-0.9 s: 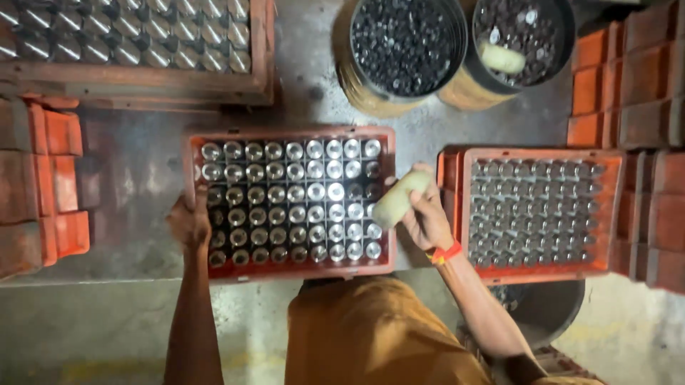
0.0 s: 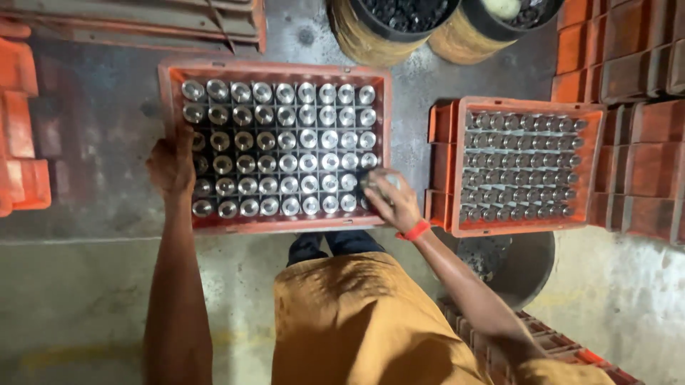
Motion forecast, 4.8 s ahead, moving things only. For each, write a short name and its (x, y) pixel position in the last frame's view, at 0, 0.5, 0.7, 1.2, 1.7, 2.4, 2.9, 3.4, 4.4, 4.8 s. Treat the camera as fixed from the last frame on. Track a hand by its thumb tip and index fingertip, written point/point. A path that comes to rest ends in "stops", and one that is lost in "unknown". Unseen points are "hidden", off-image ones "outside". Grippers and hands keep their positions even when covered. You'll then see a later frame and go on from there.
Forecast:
pale yellowish plastic cylinder: (380, 186) (409, 127) (396, 117) (381, 94) (351, 81) (371, 111) (369, 137) (367, 161) (367, 203) (338, 182)
left hand: (192, 122)/(175, 145) (190, 128)/(180, 149) (193, 129)/(183, 148) (195, 133)/(183, 153) (202, 137)/(190, 156) (203, 132)/(188, 143) (196, 126)/(164, 126) (195, 126)/(165, 125) (198, 123)/(170, 121) (206, 122)/(178, 125)
right hand: (371, 191)/(374, 173) (406, 131)/(430, 111) (388, 120)/(405, 97) (368, 97)/(379, 67) (338, 88)/(351, 64) (364, 115)/(384, 90) (364, 139)/(378, 117) (361, 167)/(370, 143) (362, 211)/(368, 191) (339, 190)/(346, 173)

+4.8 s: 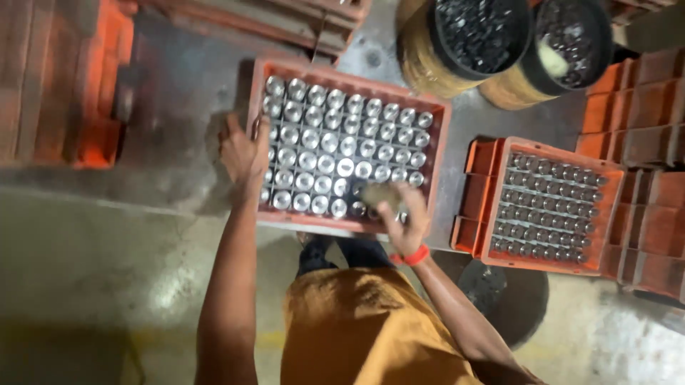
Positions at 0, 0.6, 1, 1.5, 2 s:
pale yellowish plastic cylinder: (382, 196) (356, 206) (366, 162) (362, 147) (355, 127)
left hand: (266, 120)/(238, 119) (270, 122)/(243, 118) (270, 125)/(242, 119) (267, 127)/(238, 120) (254, 133)/(231, 145)
right hand: (381, 204)/(391, 189) (353, 214)/(361, 208) (357, 169)/(365, 151) (353, 160)/(356, 137) (345, 135)/(350, 110)

